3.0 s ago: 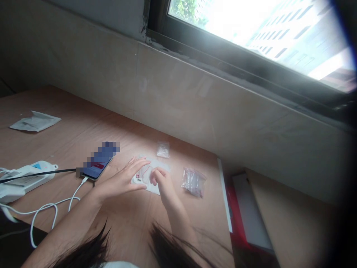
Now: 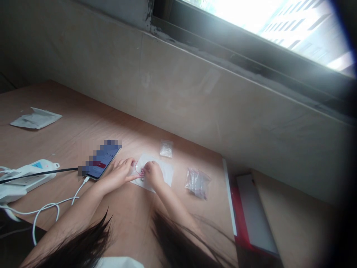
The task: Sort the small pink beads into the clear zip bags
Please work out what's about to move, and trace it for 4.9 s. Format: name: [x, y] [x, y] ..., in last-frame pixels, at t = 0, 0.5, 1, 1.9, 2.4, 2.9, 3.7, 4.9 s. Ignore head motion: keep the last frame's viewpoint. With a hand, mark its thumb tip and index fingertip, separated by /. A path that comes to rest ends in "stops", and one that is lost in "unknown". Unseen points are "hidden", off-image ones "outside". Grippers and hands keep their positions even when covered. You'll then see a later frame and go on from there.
small clear zip bag: [134, 170] [135, 170] [134, 170] [133, 171] [135, 172] [133, 171] [130, 168] [112, 161]
left hand: [139, 175]/[136, 165] [139, 175]/[136, 164] [138, 175]/[136, 164] [136, 176]/[134, 166] [139, 176]/[137, 166] [138, 175]/[136, 165] [134, 171]/[132, 162] [117, 165]/[118, 154]
right hand: [146, 169]/[145, 170] [144, 169]/[144, 168] [144, 169]/[144, 169] [144, 167]/[143, 168] [146, 167]/[145, 167] [147, 172]/[145, 173] [144, 174]/[142, 170] [118, 171]/[115, 169]

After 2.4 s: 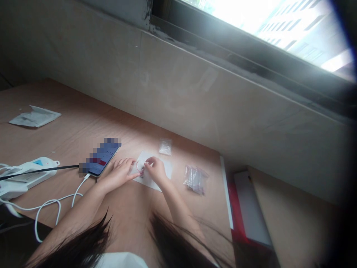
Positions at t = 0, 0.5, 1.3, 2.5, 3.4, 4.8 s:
small clear zip bag: [136, 168] [133, 168] [130, 165] [112, 158] [143, 165] [149, 169]
left hand: [139, 173]/[137, 163] [138, 172]/[136, 162] [134, 168]/[132, 159] [118, 161]/[119, 150] [142, 168]/[140, 154] [140, 175]/[141, 173]
right hand: [146, 164]/[145, 164] [147, 169]/[145, 170] [144, 171]/[142, 167] [118, 168]/[115, 166] [152, 167]/[149, 163] [161, 162]/[160, 162]

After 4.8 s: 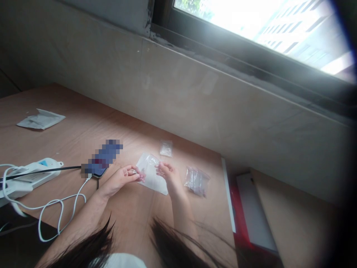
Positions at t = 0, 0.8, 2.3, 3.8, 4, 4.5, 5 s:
small clear zip bag: [150, 170] [151, 173] [152, 178] hidden hidden hidden hidden
small clear zip bag: [166, 149] [166, 149] [166, 149] [168, 147] [168, 150] [156, 182] [152, 185]
left hand: [141, 175]/[142, 173] [144, 166]/[145, 170] [153, 172]/[152, 177] [136, 171]/[136, 174] [136, 169]/[137, 170] [149, 179]/[147, 181] [155, 183]/[153, 186]
right hand: [162, 163]/[160, 163] [159, 169]/[159, 171] [156, 171]/[157, 174] [173, 153]/[168, 153] [175, 154]/[173, 155] [165, 179]/[169, 177] [155, 180]/[154, 187]

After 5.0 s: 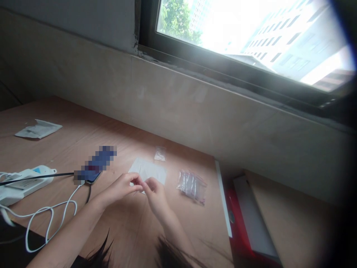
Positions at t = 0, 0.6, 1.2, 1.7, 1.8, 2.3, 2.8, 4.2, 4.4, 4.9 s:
small clear zip bag: [141, 187] [140, 177] [130, 174] [126, 176] [128, 177] [128, 177] [124, 173] [128, 173] stops
left hand: [144, 185]/[142, 189] [135, 176]/[146, 171] [133, 180]/[136, 166] [130, 183]/[132, 170] [131, 183]/[133, 170] [131, 182]/[134, 171] [128, 179]/[129, 168] [133, 178]/[133, 168] stops
right hand: [144, 182]/[143, 190] [145, 179]/[146, 184] [142, 175]/[142, 178] [139, 183]/[138, 184] [138, 179]/[137, 180] [139, 174]/[137, 175] [150, 164]/[147, 165] [139, 169]/[139, 168] [144, 177]/[144, 177] [142, 172]/[139, 173]

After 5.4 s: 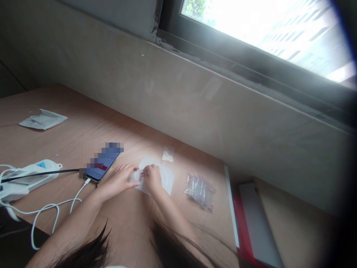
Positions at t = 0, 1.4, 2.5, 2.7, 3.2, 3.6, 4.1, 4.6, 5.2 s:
small clear zip bag: [134, 176] [144, 183] [132, 179] [133, 179] [139, 180] [144, 180] [146, 182] [145, 182] [149, 181]
left hand: [139, 182]/[140, 171] [144, 174]/[143, 171] [129, 170]/[130, 168] [130, 170]/[131, 169] [137, 175]/[139, 174] [143, 177]/[146, 178] [147, 178]/[150, 178] [145, 175]/[147, 175] [145, 175]/[145, 177]
right hand: [147, 172]/[144, 174] [158, 177]/[157, 178] [147, 178]/[144, 179] [148, 177]/[146, 178] [148, 176]/[148, 177] [150, 178]/[150, 180] [150, 177]/[150, 182] [150, 178]/[147, 181] [161, 177]/[160, 179]

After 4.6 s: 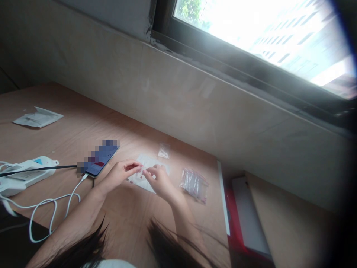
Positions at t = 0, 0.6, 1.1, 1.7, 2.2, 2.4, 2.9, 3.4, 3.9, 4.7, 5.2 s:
small clear zip bag: [142, 175] [145, 174] [145, 175] [145, 178] [145, 178] [149, 184] [207, 194] [195, 182] hidden hidden hidden
small clear zip bag: [164, 151] [164, 151] [164, 151] [164, 151] [164, 151] [164, 151] [164, 151] [164, 151] [164, 151] [150, 171] [148, 185]
left hand: [141, 168]/[143, 168] [141, 168]/[141, 170] [143, 171]/[143, 173] [145, 171]/[144, 174] [144, 169]/[145, 172] [144, 168]/[145, 168] [129, 177]/[128, 179] [129, 178]/[128, 180] [131, 176]/[129, 181] [130, 174]/[133, 176] [139, 185]/[138, 189]
right hand: [146, 171]/[144, 175] [157, 170]/[155, 172] [154, 173]/[153, 175] [151, 173]/[151, 175] [153, 174]/[152, 177] [157, 182]/[155, 184] [212, 193]/[215, 194] [200, 188]/[199, 186] [176, 169]/[174, 163] [162, 172]/[160, 175] [162, 185]/[165, 186]

